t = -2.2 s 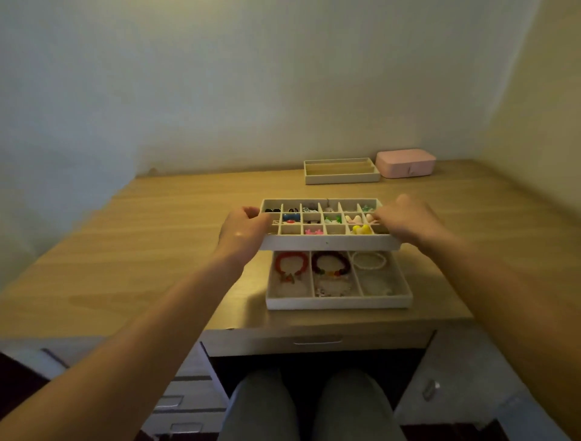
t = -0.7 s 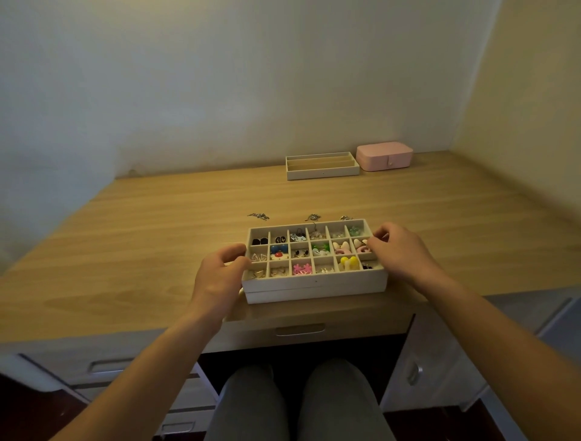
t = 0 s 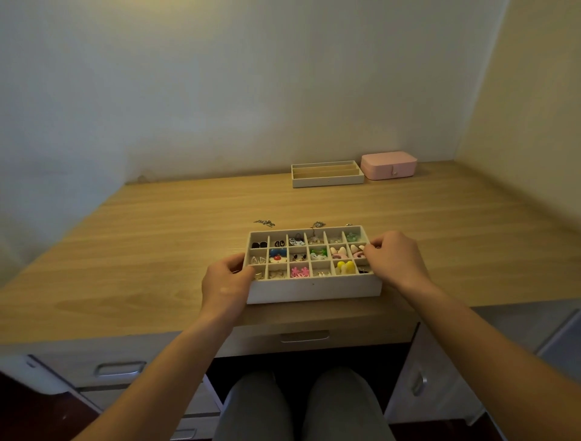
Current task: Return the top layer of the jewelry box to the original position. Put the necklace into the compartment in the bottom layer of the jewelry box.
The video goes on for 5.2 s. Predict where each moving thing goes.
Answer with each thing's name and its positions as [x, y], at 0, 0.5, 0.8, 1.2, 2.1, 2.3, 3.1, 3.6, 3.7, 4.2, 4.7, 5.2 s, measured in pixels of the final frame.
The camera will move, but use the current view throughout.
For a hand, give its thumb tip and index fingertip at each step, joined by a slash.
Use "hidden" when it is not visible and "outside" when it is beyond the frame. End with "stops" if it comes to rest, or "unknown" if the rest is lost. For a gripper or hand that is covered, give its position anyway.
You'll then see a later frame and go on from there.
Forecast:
white grid tray of earrings: [310, 256] [238, 195] [227, 183] [232, 190] stops
white bracelet tray: [314, 293] [237, 216] [226, 196] [232, 203] [224, 210] stops
white tray with three long slots: [327, 174] [327, 174] [327, 174] [327, 174] [328, 168] [328, 163] [281, 262] [280, 267] stops
light silver chain necklace: [350, 225] [350, 225] [350, 225] [350, 225] [350, 225] [350, 225] [350, 225] [350, 225] [350, 225] [313, 223] [274, 222] [275, 196]
left hand: [252, 268]/[262, 253] [188, 201]/[190, 194] [185, 186]/[191, 184] [196, 190]/[194, 193] [304, 170]/[297, 173] [298, 163]/[293, 166] [223, 265]/[230, 263] [232, 221]/[231, 225] [241, 209]/[241, 212] [255, 196]/[262, 194] [275, 205]/[274, 192] [258, 196]/[258, 202]
right hand: [368, 246]/[363, 256] [289, 185]/[291, 196] [270, 171]/[271, 181] [271, 179]/[270, 190] [348, 172]/[365, 162] [360, 159]/[371, 156] [336, 248]/[342, 263] [346, 225]/[350, 221] [340, 225]/[345, 224] [328, 225]/[330, 228] [272, 189]/[272, 190] [287, 185]/[287, 191]

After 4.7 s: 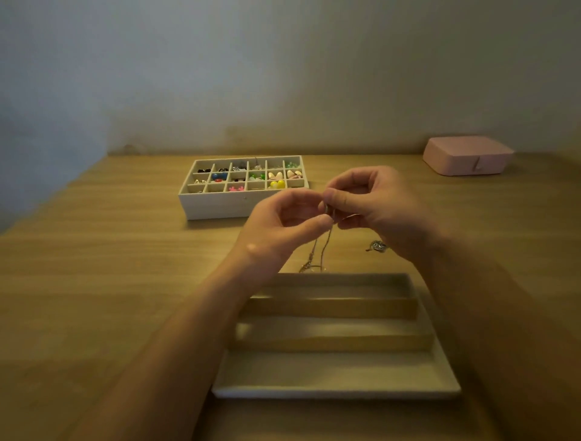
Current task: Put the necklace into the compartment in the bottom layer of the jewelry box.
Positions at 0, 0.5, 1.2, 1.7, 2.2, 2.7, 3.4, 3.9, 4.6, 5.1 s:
light silver chain necklace: [321, 247] [325, 203] [332, 202] [312, 220] [320, 250] [327, 287] [327, 290] [322, 293] stops
left hand: [327, 222]/[324, 198] [300, 205]/[297, 214] [277, 202]/[296, 202] [268, 237]/[272, 220] [254, 251]/[254, 237] [258, 285]/[264, 278] [257, 272]/[269, 275] [240, 279]/[261, 288] [243, 310]/[247, 312] [285, 253]/[279, 252]
right hand: [324, 194]/[321, 194] [345, 185]/[345, 195] [394, 175]/[381, 158] [374, 202]/[383, 191] [390, 245]/[390, 233] [393, 270]/[390, 269] [389, 261]/[382, 260] [392, 276]/[378, 284] [403, 305]/[398, 307] [393, 235]/[387, 240]

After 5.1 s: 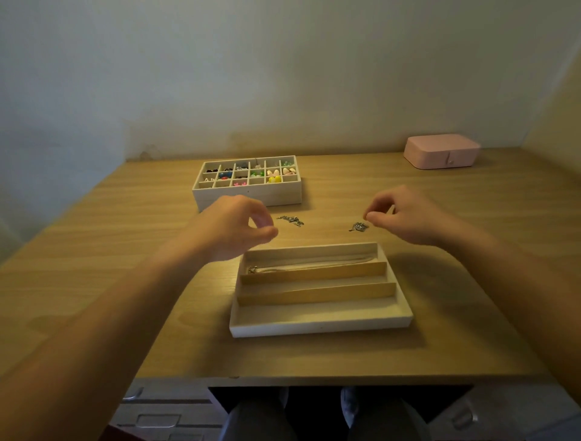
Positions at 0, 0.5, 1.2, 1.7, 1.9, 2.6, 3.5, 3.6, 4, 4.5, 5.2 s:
dark chain necklace with bead pendant: [359, 227] [354, 226] [318, 199] [316, 197] [315, 193] [315, 182] [311, 228] [306, 227] [322, 205] [315, 197] [312, 188]
left hand: [279, 228]/[275, 228] [321, 204]/[322, 207] [316, 211]/[317, 198] [308, 200]/[309, 195] [304, 192]/[307, 198] [291, 182]/[287, 194] [323, 215]/[321, 202] [317, 212]/[313, 202] [311, 198]/[317, 212] [285, 199]/[282, 188] [236, 168]/[240, 156]
right hand: [366, 214]/[362, 218] [353, 220]/[354, 221] [323, 193]/[321, 191] [323, 201]/[321, 198] [328, 196]/[321, 195] [348, 173]/[347, 188] [323, 201]/[315, 203] [325, 204]/[317, 199] [334, 199]/[325, 191] [367, 183]/[371, 175] [359, 191]/[362, 183]

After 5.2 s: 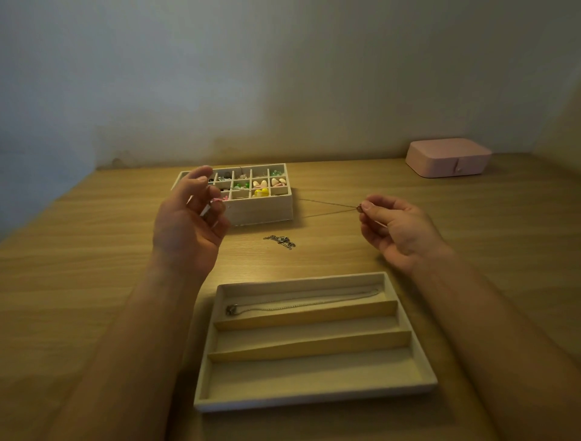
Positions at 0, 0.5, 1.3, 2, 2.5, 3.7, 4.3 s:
dark chain necklace with bead pendant: [304, 207] [307, 222] [298, 259] [308, 321] [309, 330] [302, 331] [298, 336]
left hand: [210, 183]/[215, 169] [234, 189]/[233, 169] [194, 261]/[195, 249] [221, 319]/[230, 309] [244, 325]/[248, 313] [225, 312]/[236, 324] [231, 305]/[237, 302]
right hand: [361, 208]/[364, 198] [367, 204]/[371, 196] [389, 256]/[381, 250] [384, 317]/[386, 303] [379, 319]/[381, 315] [376, 311]/[360, 316] [376, 289]/[368, 289]

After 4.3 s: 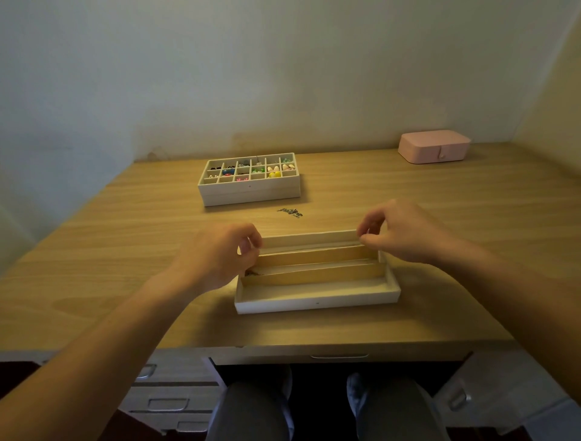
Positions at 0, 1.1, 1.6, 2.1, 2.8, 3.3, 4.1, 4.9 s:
silver necklace with ring pendant: [291, 212] [291, 212] [284, 211] [300, 203] [310, 194] [314, 180] [317, 175] [304, 202]
left hand: [256, 247]/[260, 246] [271, 199]/[270, 202] [279, 190]/[281, 190] [293, 190]/[299, 188] [283, 175]/[295, 179] [289, 199]/[288, 201] [285, 184]/[281, 196] [233, 184]/[242, 179]
right hand: [361, 236]/[356, 237] [297, 204]/[291, 204] [285, 214]/[290, 213] [295, 193]/[294, 187] [317, 174]/[311, 171] [320, 131]/[317, 119] [355, 118]/[350, 106] [363, 205]/[356, 199]

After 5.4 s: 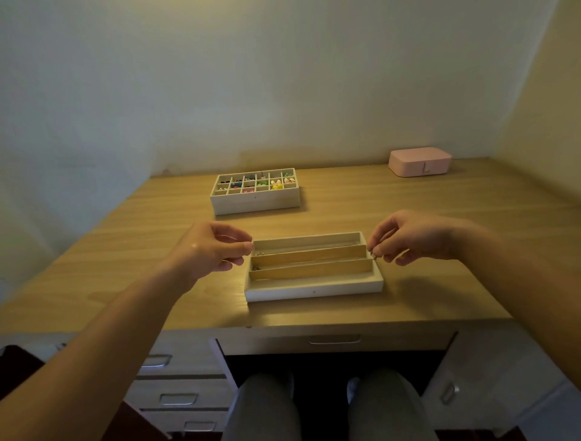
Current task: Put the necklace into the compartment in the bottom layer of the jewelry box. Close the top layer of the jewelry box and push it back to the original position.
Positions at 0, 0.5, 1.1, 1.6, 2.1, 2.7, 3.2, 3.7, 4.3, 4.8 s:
white tray with three long slots: [311, 266] [311, 266] [311, 266] [311, 266] [311, 266] [311, 266] [311, 266] [311, 266] [311, 267] [261, 232]
light silver chain necklace: [307, 248] [307, 248] [307, 248] [307, 248] [307, 248] [307, 248] [307, 248] [307, 248] [307, 248] [257, 219]
silver necklace with ring pendant: [310, 256] [312, 273] [309, 279] [312, 280] [312, 281] [314, 283] [314, 283] [312, 283] [312, 283] [259, 241]
left hand: [254, 246]/[252, 242] [265, 257]/[263, 252] [270, 250]/[267, 246] [271, 259]/[269, 254] [263, 272]/[266, 275] [264, 278]/[269, 285] [265, 275]/[271, 284] [256, 274]/[259, 273] [249, 257]/[250, 259] [210, 225]/[211, 237]
right hand: [377, 256]/[370, 254] [364, 269]/[364, 265] [369, 267]/[360, 267] [359, 250]/[360, 246] [351, 252]/[346, 250] [364, 258]/[356, 266] [361, 260]/[355, 269] [365, 266]/[361, 264] [363, 240]/[367, 253] [300, 207]/[305, 219]

